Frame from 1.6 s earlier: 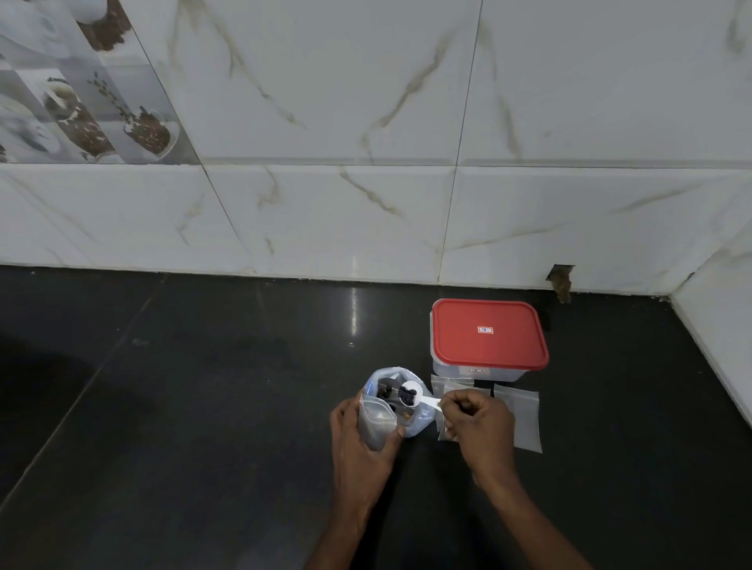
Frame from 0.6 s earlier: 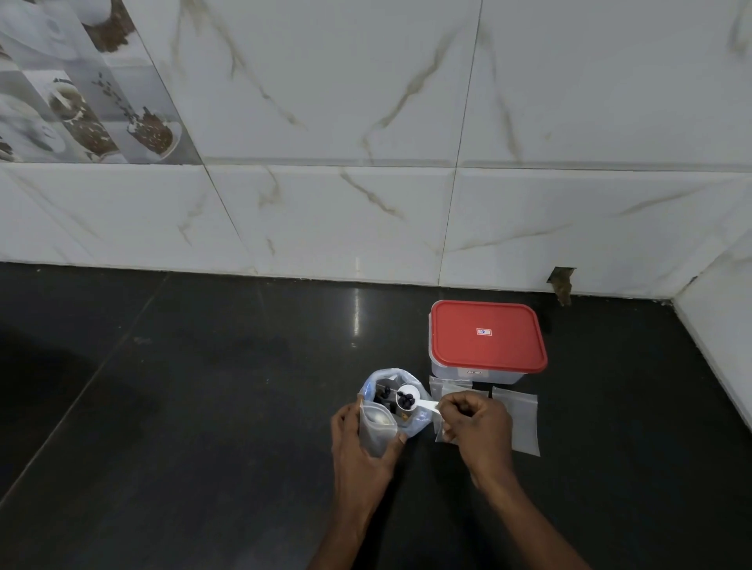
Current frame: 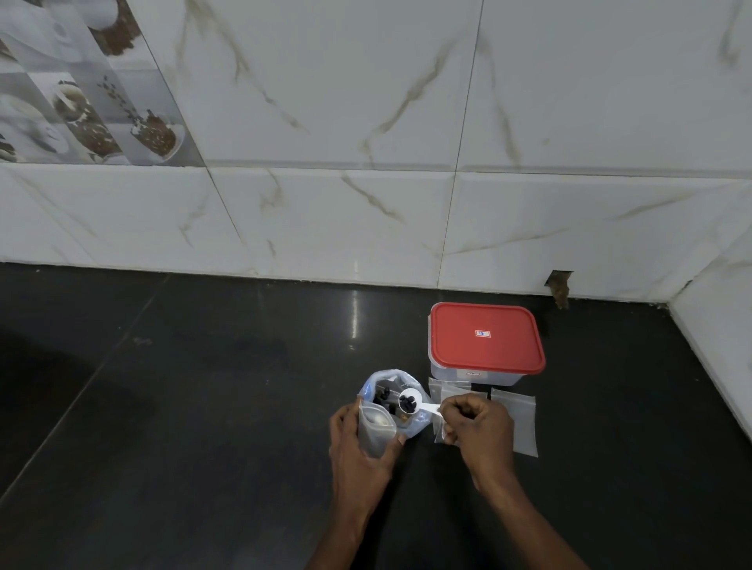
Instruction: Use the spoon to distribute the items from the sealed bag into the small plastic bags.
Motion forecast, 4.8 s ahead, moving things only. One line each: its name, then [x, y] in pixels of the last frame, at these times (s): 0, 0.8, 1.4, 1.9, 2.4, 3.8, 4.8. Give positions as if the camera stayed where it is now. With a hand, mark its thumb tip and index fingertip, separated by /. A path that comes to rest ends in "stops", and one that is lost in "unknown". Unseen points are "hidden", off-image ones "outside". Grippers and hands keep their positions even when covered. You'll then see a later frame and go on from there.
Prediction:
white plastic spoon: [419, 404] [393, 403] [390, 405] [393, 398] [407, 402] [386, 412] [387, 408]
small clear zip bag: [377, 429] [378, 425] [378, 424] [378, 425] [367, 440] [373, 432] [373, 439]
left hand: [406, 436]/[369, 399] [409, 430]/[374, 393] [403, 428]/[374, 399] [405, 425]/[374, 400] [386, 438]/[373, 417] [396, 434]/[368, 399] [393, 436]/[380, 413]
right hand: [447, 410]/[439, 414] [416, 419]/[411, 417] [412, 442]/[404, 429] [420, 427]/[412, 418] [412, 453]/[406, 435] [414, 453]/[407, 435] [400, 419]/[395, 427]

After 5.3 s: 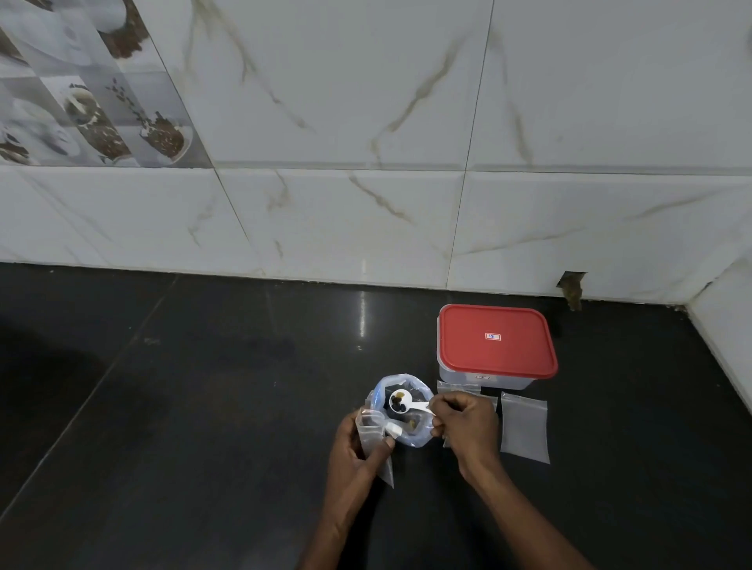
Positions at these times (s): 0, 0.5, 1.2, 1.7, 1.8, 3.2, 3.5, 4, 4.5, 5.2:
white plastic spoon: [410, 404] [388, 415] [423, 413] hidden hidden [417, 418] stops
small clear zip bag: [375, 441] [376, 434] [380, 434] [410, 431] [419, 432] [454, 468] [454, 469] [442, 460] [443, 461] [436, 463]
left hand: [394, 441]/[377, 412] [400, 436]/[377, 399] [399, 441]/[375, 402] [420, 439]/[404, 403] [413, 428]/[411, 411] [431, 445]/[434, 449] [433, 444]/[434, 446] [426, 437]/[422, 448] [442, 432]/[430, 443] [435, 438]/[435, 443]
right hand: [436, 403]/[429, 403] [408, 451]/[402, 445] [440, 413]/[439, 407] [421, 424]/[420, 396] [428, 418]/[429, 393] [437, 439]/[435, 439] [435, 437]/[433, 438] [431, 431]/[427, 435] [438, 432]/[438, 437] [444, 435]/[440, 438]

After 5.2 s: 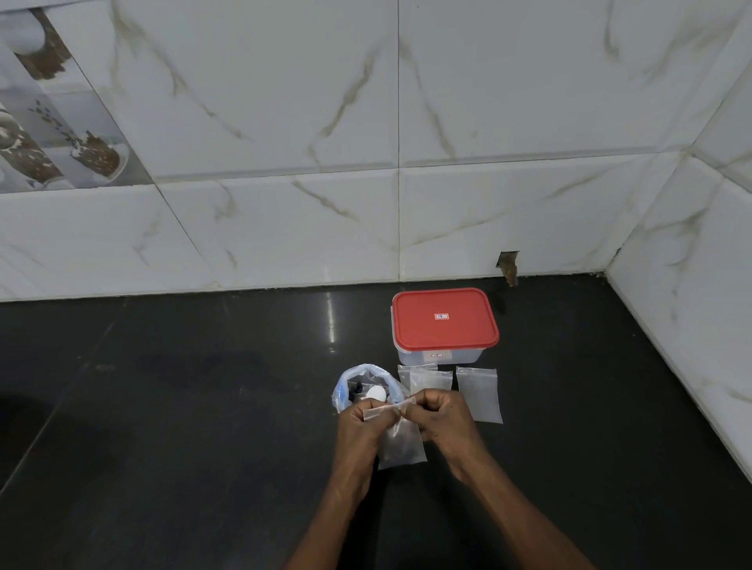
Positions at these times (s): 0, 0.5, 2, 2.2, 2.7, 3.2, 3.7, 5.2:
small clear zip bag: [398, 435] [400, 434] [424, 385] stops
small clear zip bag: [479, 394] [479, 394] [469, 393] [460, 397] [425, 401] [381, 402] [310, 405] [359, 415]
left hand: [396, 413]/[396, 418] [394, 410]/[396, 411] [454, 393]/[464, 405] [449, 387]/[454, 391] [413, 402]/[420, 380] [404, 440]/[375, 375] [334, 415]/[312, 388] [361, 407]/[371, 407]
right hand: [403, 408]/[400, 411] [410, 406]/[407, 407] [485, 399]/[481, 384] [469, 411]/[469, 398] [436, 404]/[426, 404] [409, 395]/[397, 386] [404, 388]/[404, 395] [390, 406]/[394, 400]

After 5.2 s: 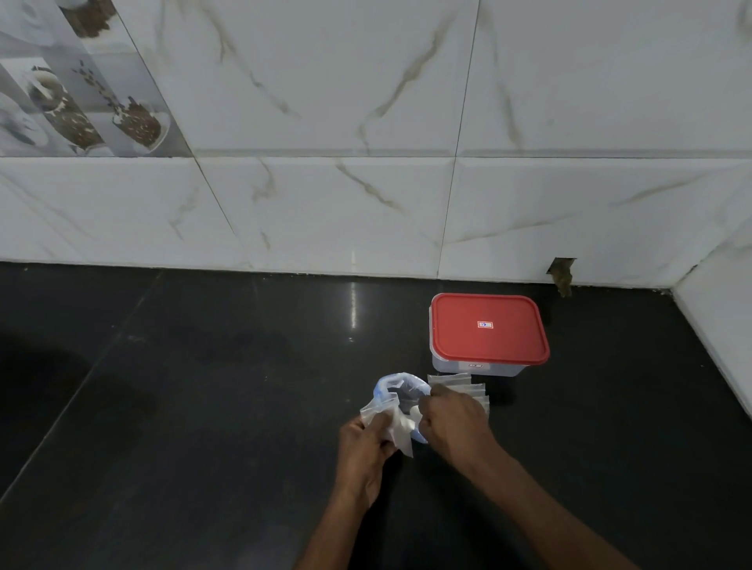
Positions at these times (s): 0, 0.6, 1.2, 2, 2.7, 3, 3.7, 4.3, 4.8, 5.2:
white plastic spoon: [416, 414] [421, 402] [415, 388] [404, 411] [410, 408] [389, 403] [389, 406] [417, 410] [403, 419] [418, 412]
small clear zip bag: [388, 422] [393, 430] [392, 434] [391, 431] [379, 442] [373, 435] [380, 431] [391, 440] stops
left hand: [391, 414]/[402, 415] [401, 428]/[401, 413] [406, 435]/[400, 416] [413, 434]/[400, 406] [404, 460]/[399, 454] [400, 448]/[393, 445] [405, 438]/[405, 433] [417, 450]/[409, 443] [411, 451]/[405, 435] [406, 453]/[400, 437]
right hand: [423, 417]/[427, 411] [453, 401]/[447, 405] [448, 396]/[442, 392] [437, 429]/[428, 417] [427, 451]/[428, 438] [409, 437]/[402, 423] [415, 426]/[405, 421] [420, 457]/[422, 450] [418, 422]/[413, 422] [441, 414]/[436, 413]

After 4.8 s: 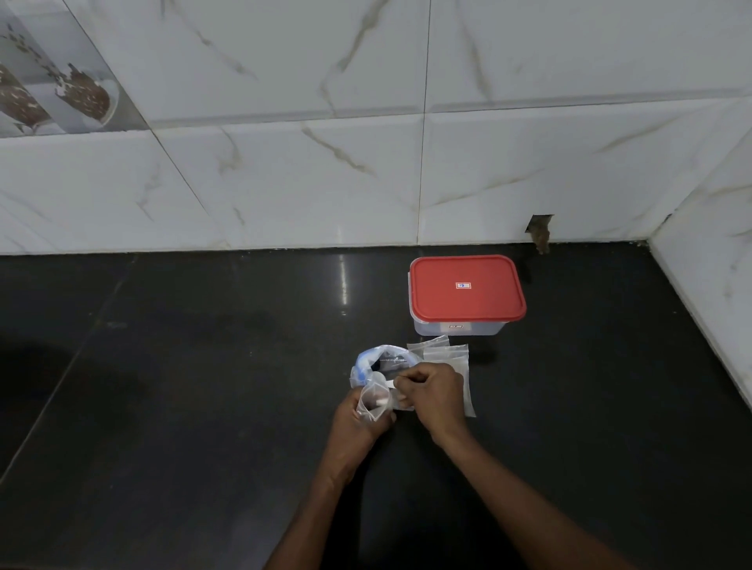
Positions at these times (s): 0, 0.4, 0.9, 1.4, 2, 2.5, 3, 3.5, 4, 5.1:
white plastic spoon: [385, 382] [399, 374] [391, 361] [375, 378] [373, 366] [379, 365] [389, 380] [393, 372] [396, 371] [372, 385]
small clear zip bag: [375, 401] [371, 402] [369, 391] [369, 393] [367, 396] [366, 398] [372, 403] [383, 404] [379, 397] [365, 389]
blue and white plastic bag of dark pieces: [385, 370] [385, 370] [385, 370] [385, 370] [385, 370] [385, 370] [385, 370] [386, 374] [385, 370] [372, 362]
left hand: [395, 412]/[389, 397] [390, 414]/[384, 399] [392, 402]/[387, 390] [392, 403]/[387, 389] [393, 403]/[387, 395] [392, 404]/[388, 395] [398, 405]/[387, 406] [404, 411]/[396, 400] [399, 403]/[391, 392] [392, 395]/[380, 383]
right hand: [401, 383]/[395, 384] [422, 374]/[417, 374] [420, 371]/[416, 367] [407, 400]/[401, 392] [399, 405]/[391, 391] [399, 400]/[389, 383] [395, 389]/[396, 393] [403, 368]/[399, 369] [411, 368]/[408, 369] [399, 407]/[394, 399]

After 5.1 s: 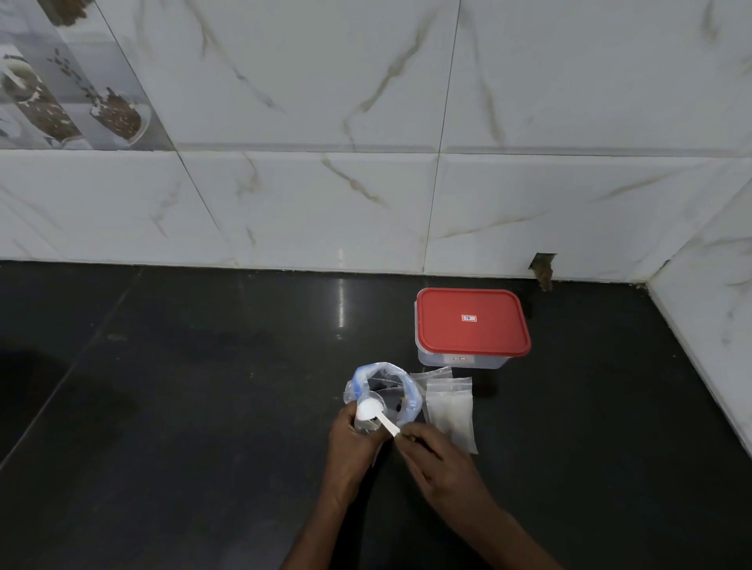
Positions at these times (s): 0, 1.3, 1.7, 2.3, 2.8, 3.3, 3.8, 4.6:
white plastic spoon: [377, 415] [387, 397] [387, 397] [387, 397] [387, 397] [387, 397] [387, 397] hidden
small clear zip bag: [368, 418] [379, 419] [399, 422] [420, 415] [435, 413] [454, 417] [456, 420] [436, 425]
left hand: [395, 426]/[383, 412] [405, 442]/[376, 399] [401, 441]/[379, 392] [413, 419]/[412, 416] [430, 439]/[426, 428] [435, 449]/[442, 436] [432, 442]/[435, 423] [426, 408]/[427, 406]
right hand: [405, 439]/[399, 430] [399, 426]/[393, 425] [429, 419]/[417, 413] [443, 417]/[442, 419] [449, 421]/[445, 419] [450, 428]/[448, 414] [456, 422]/[446, 414] [448, 406]/[440, 415]

